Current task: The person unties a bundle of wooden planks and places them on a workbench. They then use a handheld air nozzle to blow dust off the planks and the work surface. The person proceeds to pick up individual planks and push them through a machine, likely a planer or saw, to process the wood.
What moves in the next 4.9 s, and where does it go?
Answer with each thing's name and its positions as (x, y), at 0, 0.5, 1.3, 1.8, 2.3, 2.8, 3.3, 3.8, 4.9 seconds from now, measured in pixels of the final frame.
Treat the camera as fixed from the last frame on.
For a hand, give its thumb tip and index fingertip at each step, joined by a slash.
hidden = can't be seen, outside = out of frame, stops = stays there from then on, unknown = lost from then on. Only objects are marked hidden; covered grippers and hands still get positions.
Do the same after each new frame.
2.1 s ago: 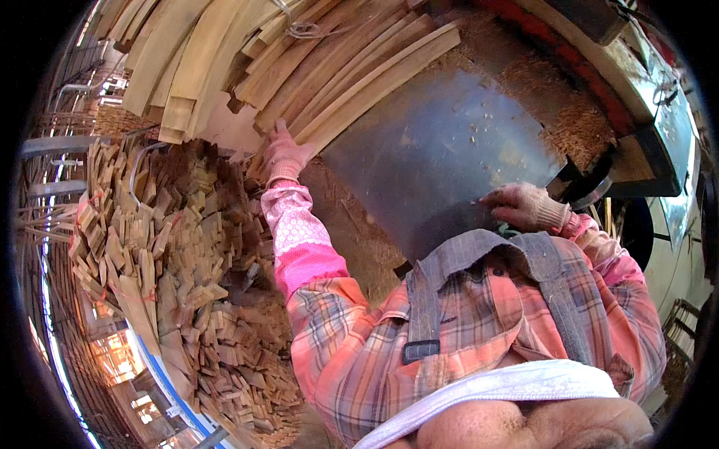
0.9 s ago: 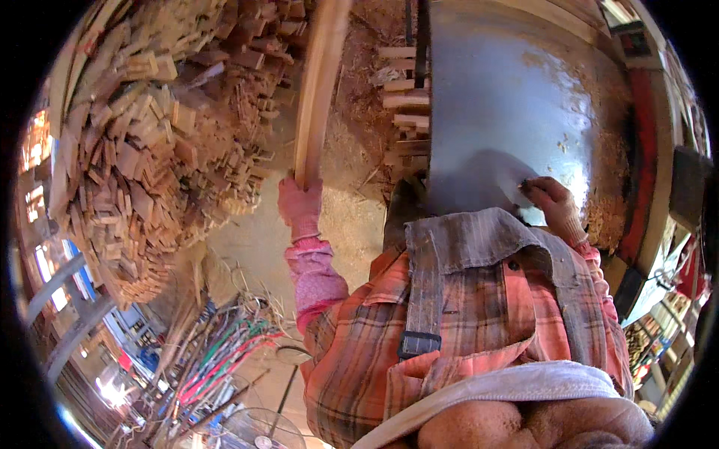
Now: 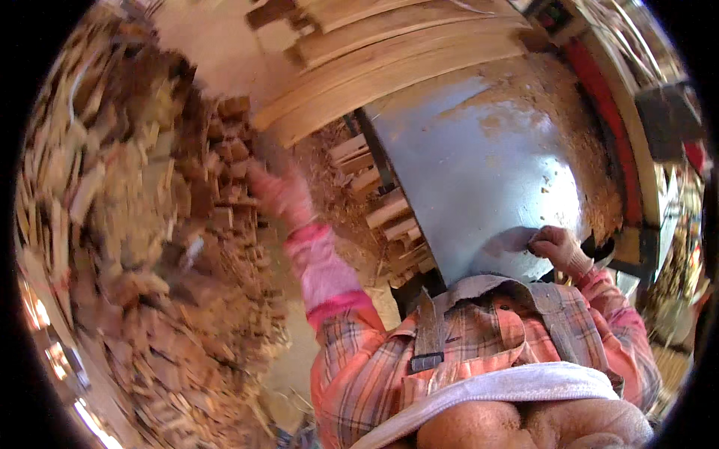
narrow wooden planks: (388, 70) (417, 87) (419, 59) (294, 233) (342, 176) hidden hidden hidden hidden
left hand: (295, 160)/(257, 158) (339, 163)/(300, 121) (331, 152)/(308, 118) (336, 327)/(310, 321) (327, 218)/(320, 211) (147, 53)/(131, 73) outside (146, 98)/(189, 66) (374, 310)/(345, 293)
right hand: (536, 246)/(534, 247) (529, 243)/(526, 239) (517, 234)/(513, 227) (534, 228)/(529, 225) (533, 230)/(532, 227) (523, 148)/(514, 145) unknown

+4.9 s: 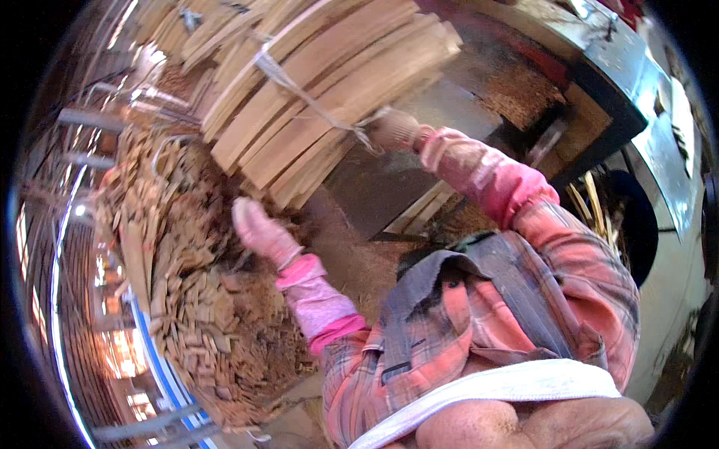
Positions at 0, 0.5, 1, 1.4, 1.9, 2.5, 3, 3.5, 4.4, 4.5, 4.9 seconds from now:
bundle of wooden planks: (326, 95) (328, 109) (328, 109) (328, 109) (328, 109) (331, 91) (328, 99) (335, 103) (318, 106) (312, 105) (320, 88)
white plastic strap: (309, 101) (327, 109) (336, 101) (330, 116) (328, 123) (283, 73) (367, 139) (377, 141) (354, 145) (349, 141) (374, 120)
left hand: (252, 205)/(242, 199) (361, 266)/(348, 257) (392, 301)/(382, 289) (364, 291)/(359, 281) (307, 141)/(277, 128) (337, 92)/(298, 79) (338, 92)/(302, 84) (326, 93)/(302, 88) (329, 101)/(313, 101) (320, 100)/(311, 102) (324, 98)/(318, 96)
right hand: (376, 150)/(366, 140) (416, 157)/(408, 141) (383, 125)/(386, 112) (371, 136)/(372, 134) (391, 137)/(396, 143) (347, 163)/(352, 165) (439, 227)/(442, 227) (566, 177)/(573, 174) (327, 96)/(330, 93) (327, 93)/(329, 91) (310, 69)/(312, 60)

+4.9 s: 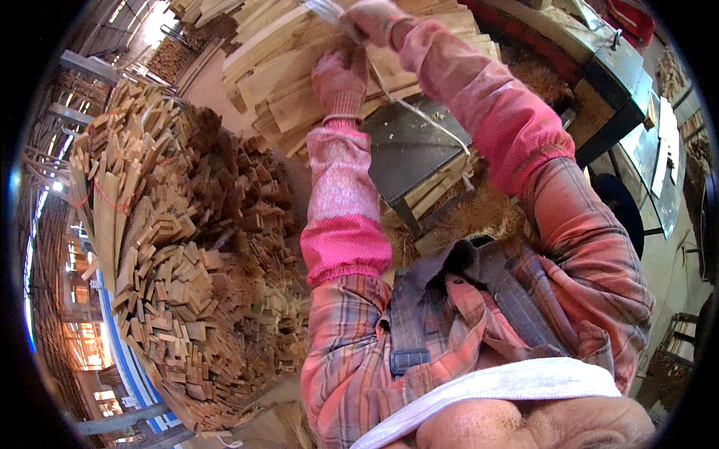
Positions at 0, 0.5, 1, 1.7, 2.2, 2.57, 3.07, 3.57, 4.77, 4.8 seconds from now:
bundle of wooden planks: (343, 56) (331, 98) (345, 86) (345, 86) (345, 86) (345, 86) (343, 60) (363, 39) (363, 107) (363, 99)
white plastic strap: (388, 95) (365, 123) (373, 109) (385, 98) (373, 92) (370, 108) (325, 65) (371, 45) (373, 110) (378, 92)
left hand: (346, 65)/(337, 66) (340, 81)/(334, 84) (344, 101)/(341, 101) (406, 117)/(403, 112) (350, 72)/(350, 81) (340, 67)/(344, 76) (349, 74)/(352, 84) (393, 62)/(403, 75) (395, 153)/(406, 165) (395, 138)/(403, 149)
right hand: (329, 44)/(332, 37) (362, 78)/(363, 72) (395, 137)/(388, 129) (390, 86)/(389, 80) (421, 108)/(422, 106) (413, 115)/(415, 115) (401, 88)/(399, 85) (408, 65)/(408, 63) (405, 134)/(404, 135) (400, 126)/(399, 127)

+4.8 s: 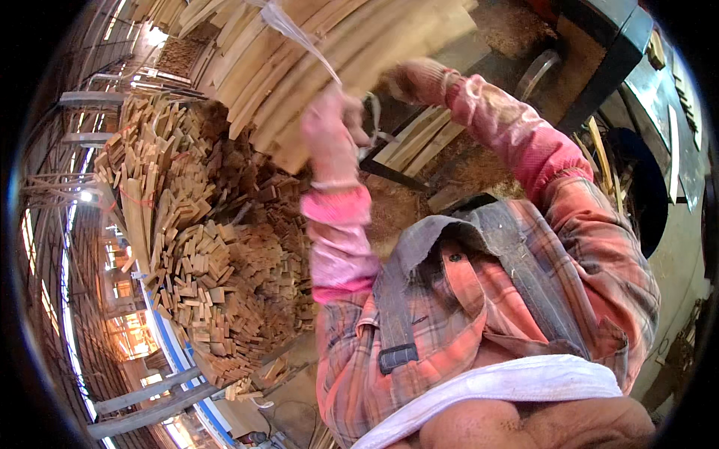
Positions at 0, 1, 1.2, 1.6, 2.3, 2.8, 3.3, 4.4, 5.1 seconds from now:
bundle of wooden planks: (326, 62) (331, 65) (315, 59) (305, 70) (305, 70) (305, 70) (314, 84) (325, 68) (327, 59)
white plastic strap: (320, 58) (321, 54) (297, 58) (285, 65) (283, 81) (326, 97) (324, 89) (315, 92) (317, 87)
left hand: (345, 98)/(355, 108) (324, 78)/(342, 82) (296, 76)/(318, 79) (274, 96)/(298, 95) (288, 100)/(307, 99) (359, 127)/(372, 124) (361, 127)/(377, 128) (355, 130)/(367, 127) (367, 130)/(376, 131)
right hand: (386, 78)/(385, 78) (388, 116)/(386, 106) (377, 83)/(367, 74) (376, 71)/(359, 71) (380, 88)/(381, 104) (402, 161)/(407, 166) (379, 54)/(379, 48) (372, 84)/(369, 84) (369, 86)/(366, 87)

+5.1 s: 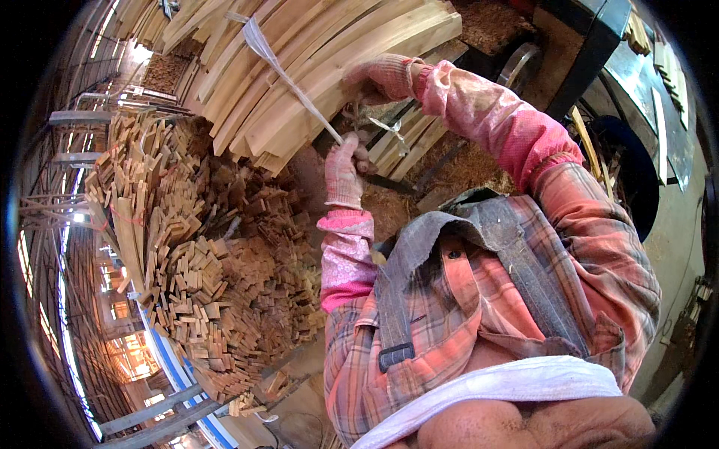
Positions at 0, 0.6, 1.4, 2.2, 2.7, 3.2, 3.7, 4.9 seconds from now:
bundle of wooden planks: (309, 70) (314, 62) (301, 65) (283, 64) (294, 76) (317, 73) (329, 67) (334, 76)
white plastic strap: (301, 97) (303, 90) (266, 97) (278, 82) (297, 93) (314, 66) (318, 74) (315, 74)
left hand: (351, 136)/(360, 136) (368, 125)/(370, 130) (324, 100)/(337, 96) (334, 125)/(350, 123) (347, 138)/(367, 134) (367, 103)/(387, 105) (374, 114)/(396, 124) (323, 81)/(359, 88)
right hand: (351, 93)/(348, 94) (348, 97)/(347, 96) (336, 42)/(345, 55) (317, 28)/(319, 41) (338, 53)/(350, 67) (387, 118)/(376, 109) (389, 113)/(377, 108) (475, 95)/(443, 111)

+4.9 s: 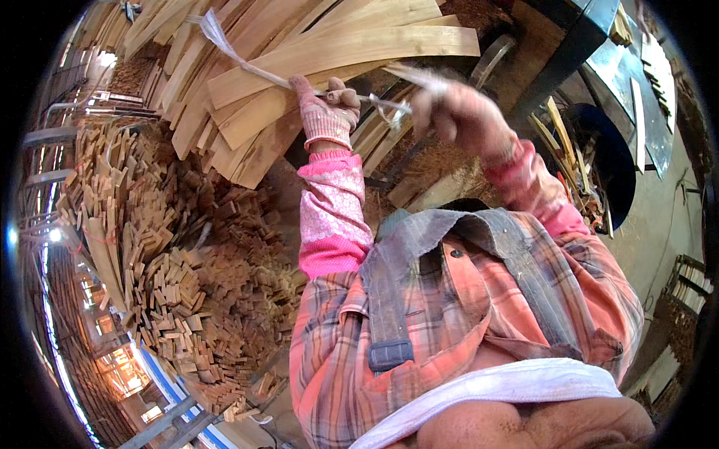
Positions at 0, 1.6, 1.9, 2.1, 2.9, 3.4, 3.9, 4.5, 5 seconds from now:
bundle of wooden planks: (298, 73) (295, 92) (299, 99) (288, 64) (278, 70) (271, 70) (283, 68) (276, 87) (280, 99)
white plastic strap: (275, 79) (247, 157) (247, 157) (247, 157) (173, 114) (154, 114) (188, 187) (249, 197) (274, 194)
left hand: (286, 79)/(325, 84) (303, 367)/(303, 362) (267, 302)/(266, 294) (221, 129)/(207, 129) (187, 121)/(195, 120) (120, 81)/(122, 89) (168, 188)/(170, 188) (212, 178)/(211, 180) (246, 203)/(251, 198)
right hand: (453, 94)/(416, 111) (370, 75)/(373, 99) (370, 78)/(367, 88) (369, 86)/(362, 82) (352, 77)/(362, 98) (361, 71)/(369, 85) (389, 55)/(401, 75) (384, 67)/(396, 73) (388, 54)/(392, 73)

